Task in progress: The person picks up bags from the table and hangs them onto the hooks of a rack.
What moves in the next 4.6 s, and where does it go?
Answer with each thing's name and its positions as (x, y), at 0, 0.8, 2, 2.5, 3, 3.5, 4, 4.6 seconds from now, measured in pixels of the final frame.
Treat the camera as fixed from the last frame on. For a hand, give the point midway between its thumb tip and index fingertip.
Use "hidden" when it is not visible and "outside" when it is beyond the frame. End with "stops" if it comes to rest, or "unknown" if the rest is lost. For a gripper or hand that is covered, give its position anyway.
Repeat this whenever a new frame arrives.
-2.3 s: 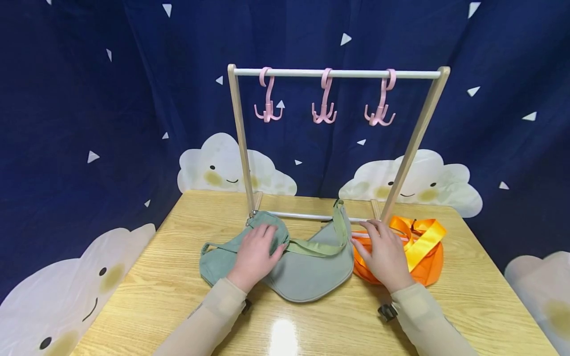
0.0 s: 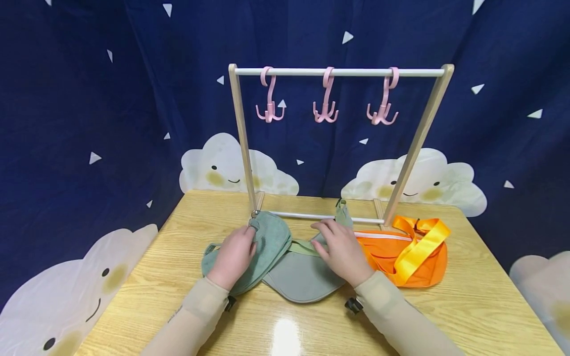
small green shoulder bag: (248, 253) (249, 254) (250, 264) (256, 268) (260, 267) (262, 265) (268, 263) (274, 262)
left hand: (258, 241) (263, 230) (268, 235) (259, 232) (250, 226) (254, 215) (256, 195) (258, 178)
right hand: (314, 233) (285, 237) (268, 228) (270, 224) (274, 216) (279, 203) (283, 189) (287, 173)

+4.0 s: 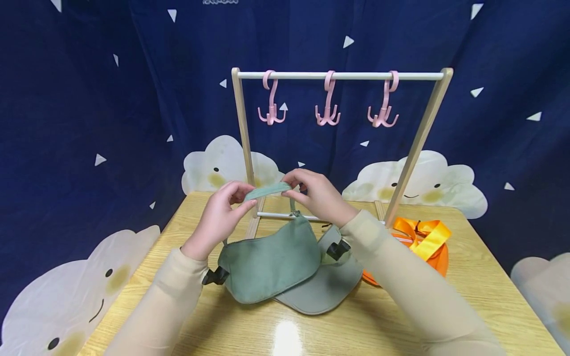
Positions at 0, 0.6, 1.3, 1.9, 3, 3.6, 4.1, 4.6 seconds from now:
small green shoulder bag: (270, 263) (276, 262) (277, 256) (275, 232) (278, 211) stops
left hand: (258, 197) (260, 180) (260, 166) (259, 146) (254, 124) stops
right hand: (285, 190) (289, 175) (292, 161) (292, 144) (283, 119) (280, 117) stops

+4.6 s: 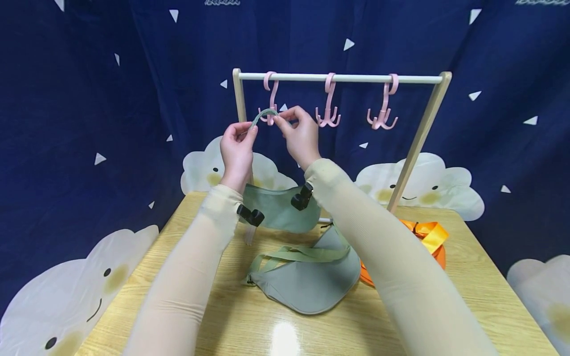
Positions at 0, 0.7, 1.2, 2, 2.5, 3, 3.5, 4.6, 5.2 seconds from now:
left hand: (257, 124) (259, 126) (259, 128) (260, 135) (262, 138) (262, 147) (258, 160) (249, 180) (245, 185)
right hand: (279, 117) (278, 115) (278, 118) (280, 126) (282, 130) (289, 140) (296, 155) (307, 169) (315, 177)

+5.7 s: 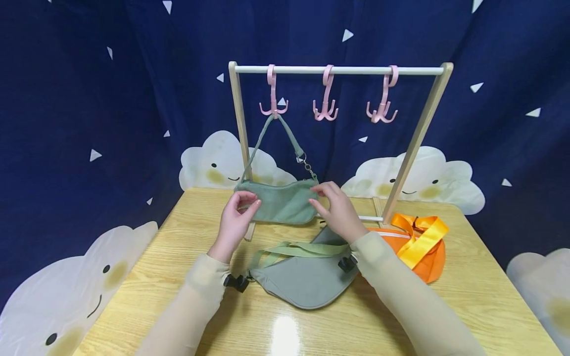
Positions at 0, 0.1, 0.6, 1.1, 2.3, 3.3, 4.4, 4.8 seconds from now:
left hand: (260, 199) (268, 206) (291, 234) (303, 250) (309, 255) (313, 248) (307, 252) (303, 251)
right hand: (313, 196) (313, 201) (320, 228) (320, 249) stops

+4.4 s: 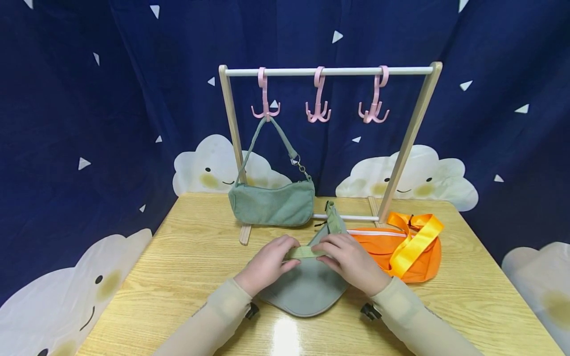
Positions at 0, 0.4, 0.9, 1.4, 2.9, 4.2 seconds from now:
gray-green crescent belt bag: (305, 279) (305, 279) (305, 279) (307, 279) (313, 282) (319, 276)
left hand: (303, 254) (299, 253) (299, 248) (298, 243) (298, 219) (296, 193)
right hand: (318, 256) (318, 253) (320, 250) (321, 244) (326, 212) (335, 187)

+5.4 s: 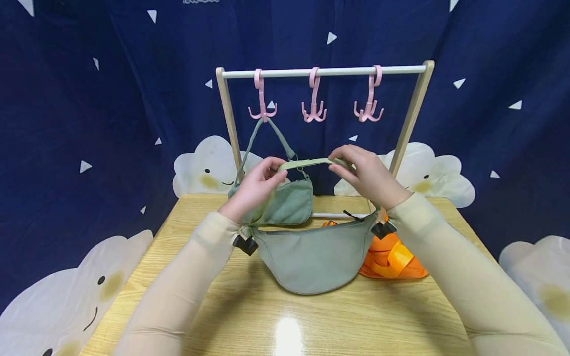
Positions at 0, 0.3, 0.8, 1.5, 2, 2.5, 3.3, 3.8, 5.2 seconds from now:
gray-green crescent belt bag: (313, 257) (310, 248) (306, 230) (308, 226) (306, 225) (304, 222) (305, 222) (306, 225) (305, 227)
left hand: (289, 170) (290, 162) (291, 148) (290, 132) (285, 130) (286, 127) (290, 127) (291, 132) (291, 147)
right hand: (333, 165) (333, 155) (334, 139) (332, 123) (328, 118) (321, 118) (318, 119) (317, 125) (325, 141)

